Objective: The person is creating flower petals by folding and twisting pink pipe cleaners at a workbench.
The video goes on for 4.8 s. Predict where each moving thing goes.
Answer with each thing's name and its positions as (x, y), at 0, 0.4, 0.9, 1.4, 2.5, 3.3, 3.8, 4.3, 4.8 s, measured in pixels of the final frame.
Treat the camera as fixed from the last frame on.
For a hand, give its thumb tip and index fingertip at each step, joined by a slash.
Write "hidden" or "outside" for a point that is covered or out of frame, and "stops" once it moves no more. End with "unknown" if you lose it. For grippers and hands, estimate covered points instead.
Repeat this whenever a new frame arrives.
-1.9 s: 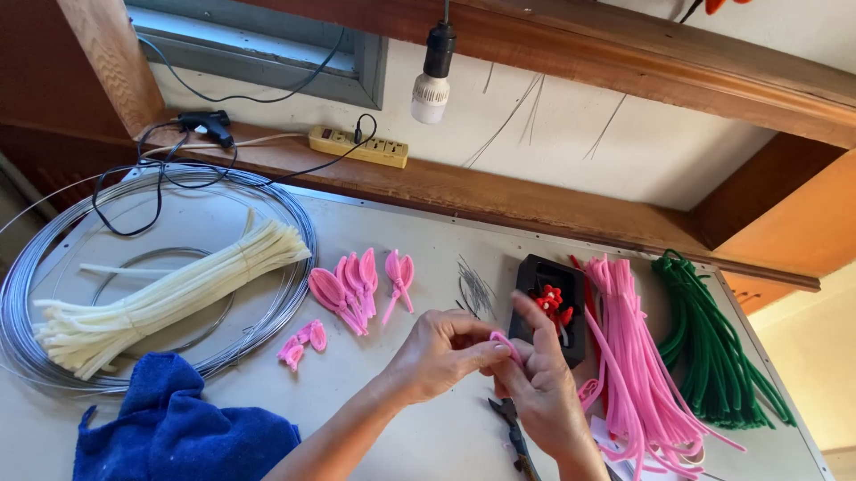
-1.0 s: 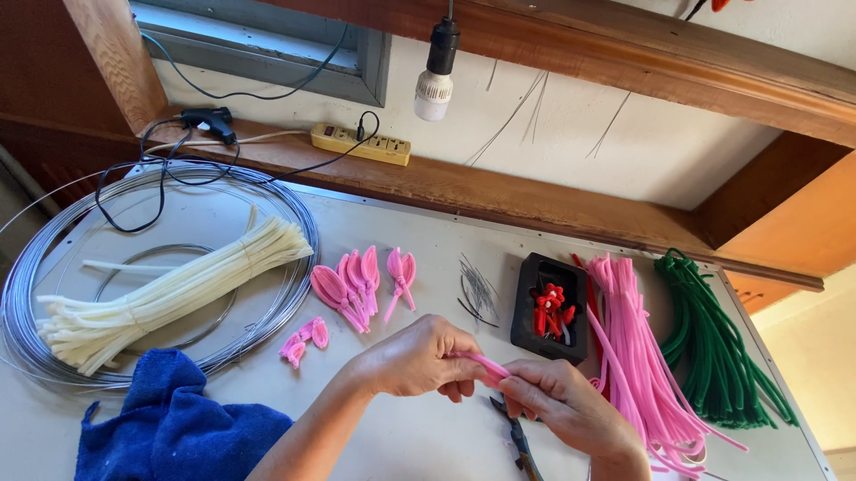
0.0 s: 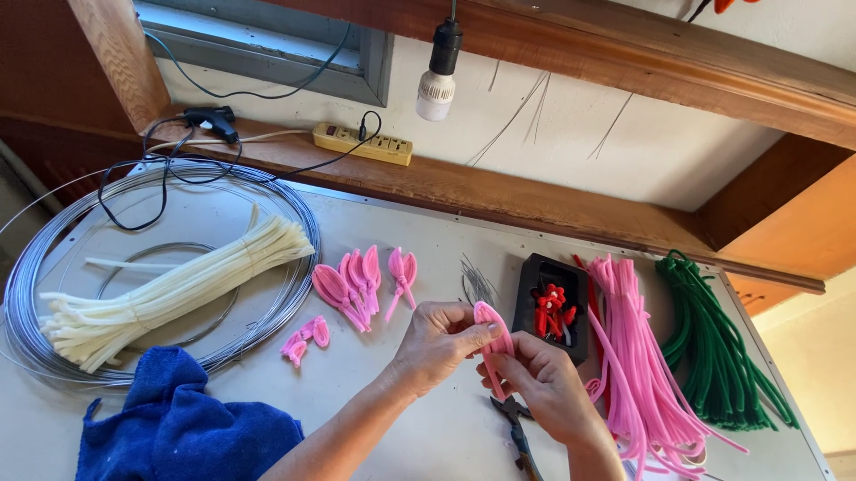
pink pipe cleaner petal: (494, 333) (487, 344) (488, 333) (478, 345) (514, 342) (478, 303) (491, 332) (498, 357) (514, 351)
left hand: (498, 330)/(501, 341) (499, 350)/(497, 352) (495, 329)/(489, 340) (480, 318)/(489, 328) (523, 356)/(523, 384) (487, 313)/(505, 329) (479, 341)/(488, 274) (484, 365)/(479, 377) (522, 366)/(547, 355)
right hand: (491, 354)/(486, 366) (492, 367)/(487, 381) (488, 357)/(467, 364) (476, 368)/(464, 380) (527, 343)/(519, 342) (484, 348)/(475, 353) (506, 353)/(508, 371) (506, 366)/(505, 328) (513, 358)/(500, 349)

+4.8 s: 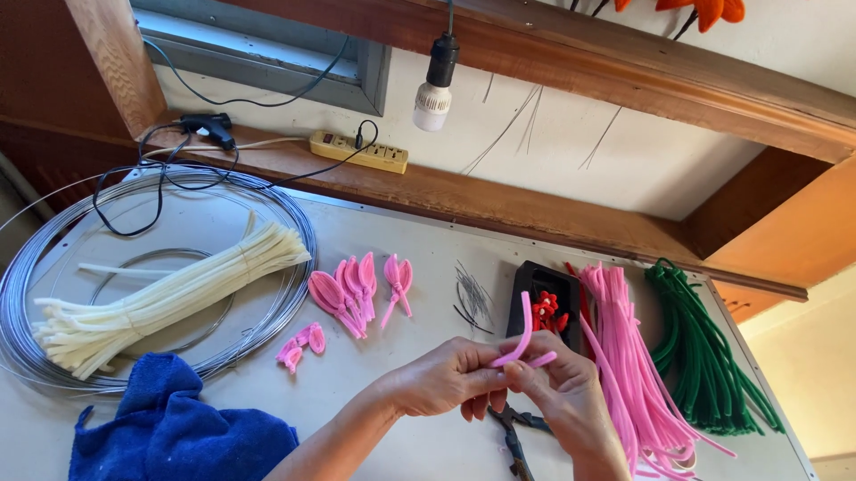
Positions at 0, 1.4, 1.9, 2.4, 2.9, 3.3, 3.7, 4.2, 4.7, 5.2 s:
left hand: (516, 373)/(540, 362) (505, 362)/(506, 385) (504, 375)/(509, 401) (508, 375)/(501, 404) (504, 371)/(507, 383) (505, 361)/(507, 383) (506, 358)/(514, 378) (508, 359)/(510, 380) (499, 351)/(488, 381) (507, 370)/(507, 384)
right hand: (507, 365)/(495, 356) (509, 365)/(504, 355) (508, 365)/(502, 362) (504, 365)/(496, 369) (518, 355)/(513, 348) (519, 350)/(511, 344) (519, 352)/(511, 345) (520, 353)/(517, 350) (513, 359)/(509, 331) (517, 380)/(514, 367)

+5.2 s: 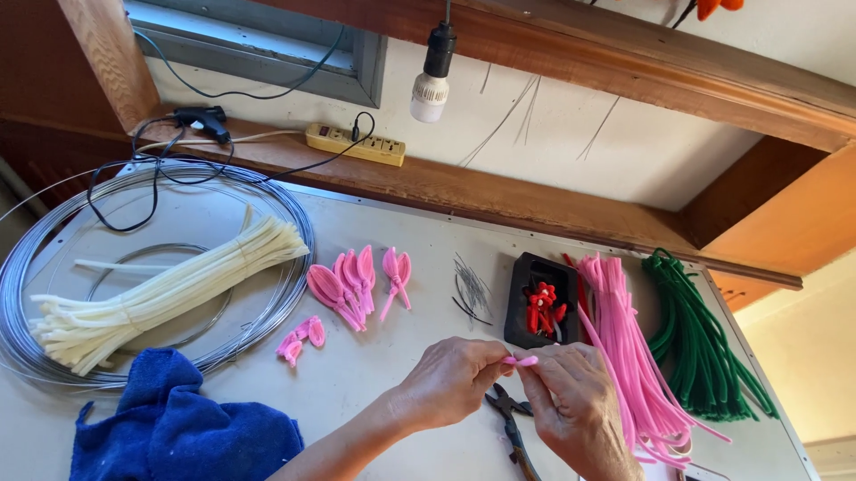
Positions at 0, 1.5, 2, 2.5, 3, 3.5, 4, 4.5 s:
pink pipe cleaner petal: (516, 361) (521, 382) (535, 378) (541, 384) (538, 399) (544, 401) (524, 399) (527, 410)
left hand: (506, 360)/(506, 375) (519, 387)/(513, 408) (514, 381)/(504, 396) (516, 378)/(516, 393) (539, 402)/(532, 429) (533, 400)/(525, 416) (534, 406)/(527, 428) (538, 418)/(529, 439)
right hand: (516, 370)/(513, 358) (524, 395)/(518, 372) (529, 388)/(526, 386) (540, 371)/(534, 395) (550, 408)/(539, 382) (552, 403)/(539, 396) (535, 469)/(530, 398) (547, 466)/(535, 414)

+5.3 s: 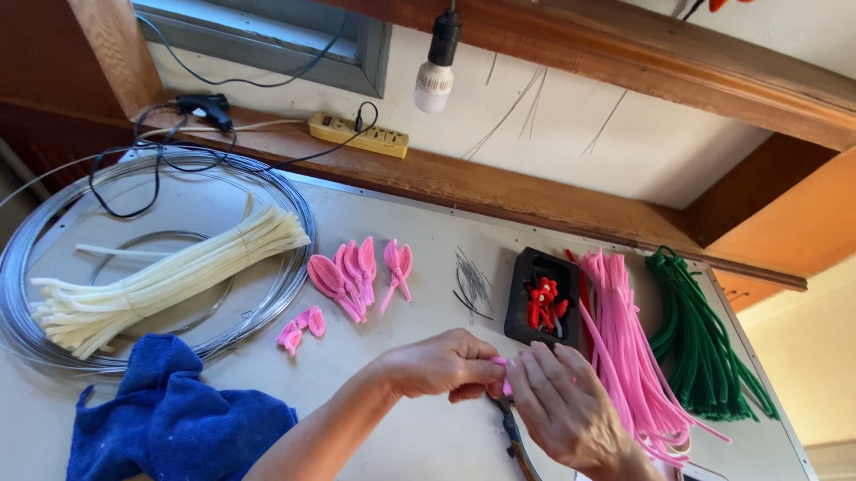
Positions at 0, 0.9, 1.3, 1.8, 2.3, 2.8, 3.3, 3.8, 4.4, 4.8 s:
pink pipe cleaner petal: (502, 363) (480, 325) (497, 328) (500, 339) (493, 315) (474, 334) (488, 329) (495, 342) (494, 339) (474, 299)
left hand: (509, 374)/(499, 394) (460, 331)/(459, 342) (497, 342)/(495, 362) (506, 343)/(508, 370) (478, 314)/(478, 322) (479, 337)/(466, 364) (494, 335)/(482, 350) (500, 349)/(496, 372) (505, 347)/(502, 372) (473, 311)/(471, 330)
right hand: (515, 397)/(509, 366) (483, 330)/(479, 334) (522, 353)/(499, 301) (513, 346)/(503, 338) (499, 315)/(495, 334) (485, 348)/(483, 324) (502, 332)/(498, 330) (533, 348)/(518, 317) (512, 342)/(501, 344) (494, 338)/(495, 348)

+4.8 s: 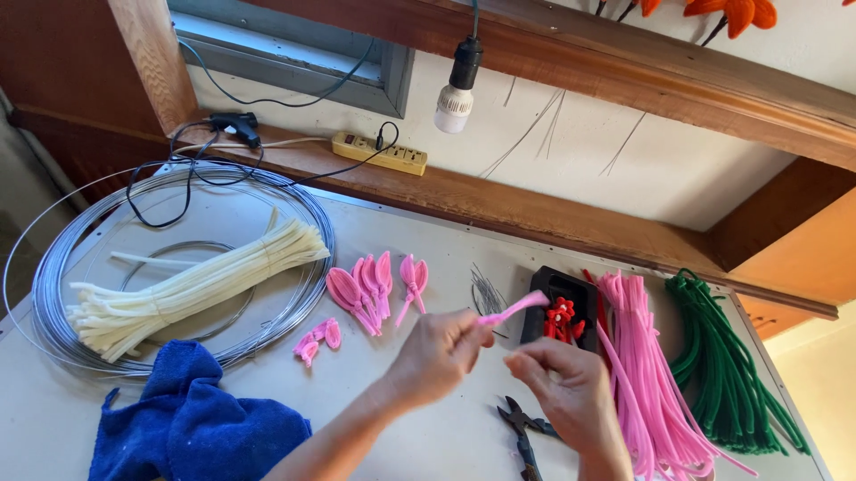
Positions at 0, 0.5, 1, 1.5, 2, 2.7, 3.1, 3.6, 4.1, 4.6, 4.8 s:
pink pipe cleaner petal: (490, 319) (491, 362) (503, 357) (497, 328) (478, 307) (455, 278) (494, 300) (528, 356) (523, 335) (506, 348) (503, 343)
left hand: (489, 331)/(486, 351) (493, 366)/(485, 392) (508, 364)/(480, 376) (501, 332)/(500, 321) (501, 331)/(508, 322) (471, 299)/(477, 308) (498, 331)/(496, 340) (528, 381)/(514, 406) (529, 364)/(531, 372) (518, 368)/(523, 378) (516, 361)/(524, 363)
right hand: (510, 360)/(510, 370) (505, 379)/(505, 358) (514, 362)/(510, 358) (512, 334)/(508, 331) (504, 339)/(505, 331) (489, 350)/(482, 345) (501, 383)/(495, 361) (526, 348)/(527, 347) (538, 346)/(529, 343) (519, 352)/(510, 357) (518, 349)/(510, 357)

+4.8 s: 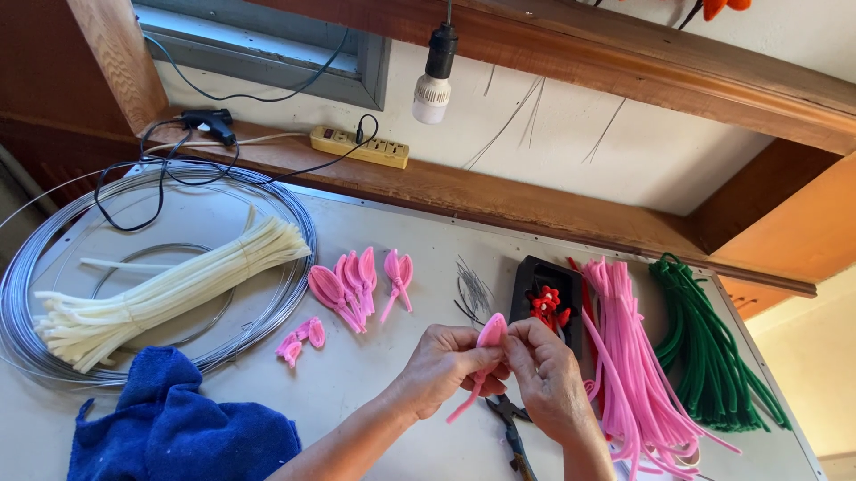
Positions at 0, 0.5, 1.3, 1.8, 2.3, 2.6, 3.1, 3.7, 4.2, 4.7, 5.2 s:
pink pipe cleaner petal: (491, 335) (501, 344) (511, 343) (496, 333) (489, 333) (496, 335) (491, 343) (509, 345) (506, 349) (514, 347) (514, 343)
left hand: (504, 353)/(512, 354) (511, 360)/(517, 366) (512, 371)/(501, 387) (504, 351)/(509, 341) (497, 338)/(499, 344) (507, 349)/(502, 348) (504, 351)/(496, 355) (508, 371)/(506, 379) (513, 372)/(505, 381) (515, 376)/(511, 386) (506, 367)/(511, 381)
right hand: (506, 340)/(498, 349) (493, 355)/(486, 356) (487, 348)/(489, 353) (510, 341)/(501, 343) (507, 338)/(496, 348) (499, 344)/(491, 338) (497, 347)/(487, 345) (499, 350)/(491, 355) (508, 337)/(499, 319) (522, 330)/(516, 314) (492, 344)/(486, 341)

